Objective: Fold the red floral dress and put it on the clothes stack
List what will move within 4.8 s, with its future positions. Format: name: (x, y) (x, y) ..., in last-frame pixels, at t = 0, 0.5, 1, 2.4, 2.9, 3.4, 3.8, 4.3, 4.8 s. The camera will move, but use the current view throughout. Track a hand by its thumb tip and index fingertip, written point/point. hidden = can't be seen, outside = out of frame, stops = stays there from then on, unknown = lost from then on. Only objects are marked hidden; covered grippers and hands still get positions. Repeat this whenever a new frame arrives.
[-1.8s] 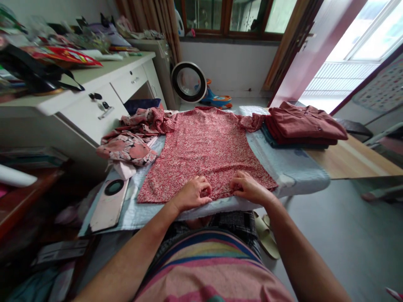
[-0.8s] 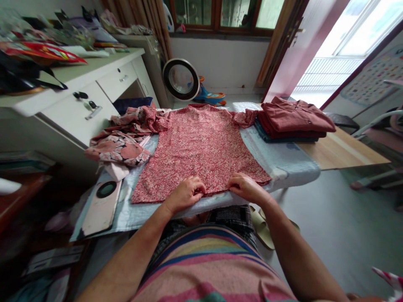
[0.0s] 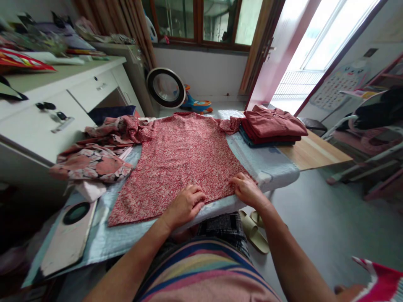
left hand: (203, 203)/(206, 202) (204, 201)/(206, 202) (175, 196)/(176, 198) (143, 158)/(138, 155) (139, 159)/(139, 157) (163, 164)/(163, 161) (179, 173)/(181, 168) (204, 195)/(204, 182) (205, 200)/(204, 182)
right hand: (238, 187)/(230, 185) (232, 186)/(227, 189) (229, 185)/(228, 190) (210, 177)/(208, 170) (210, 177)/(208, 171) (211, 178)/(208, 171) (225, 184)/(220, 177) (232, 185)/(230, 187) (232, 188)/(230, 191)

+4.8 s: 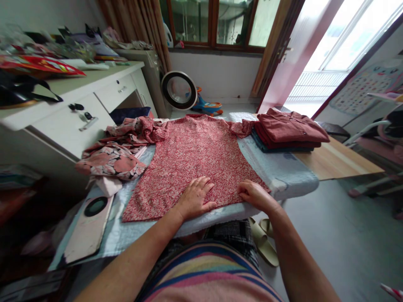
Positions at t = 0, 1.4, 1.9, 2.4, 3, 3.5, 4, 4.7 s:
left hand: (215, 204)/(214, 186) (213, 203)/(214, 187) (214, 204)/(214, 187) (204, 174)/(205, 167) (203, 174)/(204, 168) (202, 176)/(203, 166) (201, 175)/(202, 165) (164, 152)/(164, 150)
right hand: (243, 194)/(241, 197) (248, 184)/(247, 186) (234, 177)/(234, 177) (215, 170)/(214, 169) (213, 156)/(212, 155) (231, 150)/(231, 152) (210, 147)/(211, 146) (210, 147)/(210, 146)

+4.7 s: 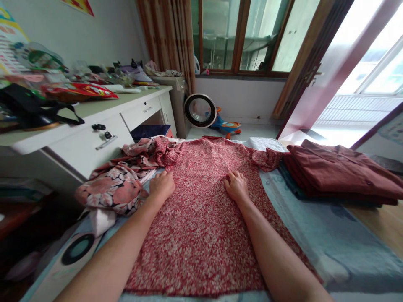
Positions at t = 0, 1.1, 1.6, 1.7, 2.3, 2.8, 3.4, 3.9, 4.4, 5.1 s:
red floral dress: (208, 206) (210, 200) (208, 199) (208, 199) (208, 201) (208, 201) (208, 198) stops
left hand: (173, 179)/(173, 177) (220, 180)/(218, 177) (217, 181)/(218, 176) (218, 181)/(218, 176) (217, 181)/(215, 172) stops
right hand: (226, 180)/(226, 177) (239, 176)/(239, 171) (229, 177)/(230, 172) (232, 177)/(235, 172) (241, 176)/(244, 172) (237, 171)/(236, 168) (225, 169)/(228, 163) (236, 168)/(236, 166) (236, 169)/(235, 169) (225, 171)/(224, 168)

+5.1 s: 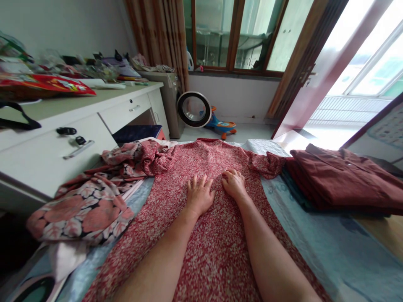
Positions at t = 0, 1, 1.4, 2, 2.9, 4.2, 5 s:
left hand: (214, 191)/(212, 180) (192, 180)/(193, 180) (188, 181)/(188, 181) (180, 179)/(178, 176) (183, 179)/(179, 175) (202, 175)/(203, 169) (190, 160)/(188, 158)
right hand: (223, 179)/(221, 175) (226, 176)/(221, 175) (234, 176)/(230, 177) (237, 174)/(239, 170) (224, 177)/(223, 172) (234, 175)/(234, 172) (235, 175)/(238, 172)

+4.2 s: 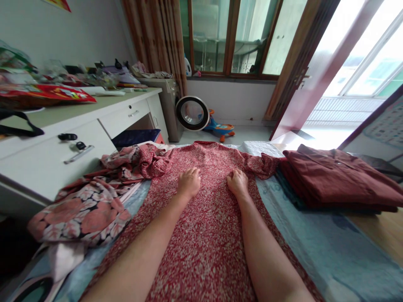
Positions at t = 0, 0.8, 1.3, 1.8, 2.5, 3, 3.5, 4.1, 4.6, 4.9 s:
red floral dress: (203, 211) (204, 211) (204, 210) (202, 211) (202, 210) (201, 209) (199, 211) (196, 214) (197, 221) (198, 220)
left hand: (198, 177)/(200, 171) (187, 163)/(185, 161) (187, 163)/(185, 162) (169, 163)/(174, 160) (215, 176)/(212, 169) (214, 178)/(211, 170) (214, 178)/(211, 170) (213, 177)/(211, 169) (217, 186)/(216, 185) (233, 265)/(237, 252)
right hand: (230, 177)/(231, 174) (231, 177)/(234, 174) (232, 177)/(236, 173) (232, 177)/(236, 173) (233, 176)/(236, 173) (248, 174)/(247, 171) (250, 177)/(247, 176) (253, 185)/(249, 183) (259, 226)/(252, 221) (276, 244)/(267, 238)

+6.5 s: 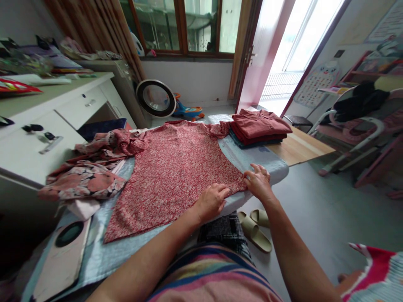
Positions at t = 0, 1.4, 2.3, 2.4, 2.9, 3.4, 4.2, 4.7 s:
left hand: (226, 202)/(231, 194) (237, 192)/(240, 189) (233, 184)/(238, 183) (234, 187)/(240, 185) (238, 193)/(241, 192) (229, 196)/(233, 193) (240, 199)/(245, 193) (229, 196)/(232, 194)
right hand: (245, 179)/(244, 177) (251, 185)/(249, 186) (250, 184)/(248, 184) (250, 184)/(249, 181) (249, 185)/(244, 179) (248, 184)/(240, 183) (246, 185)/(246, 189) (248, 185)/(248, 188)

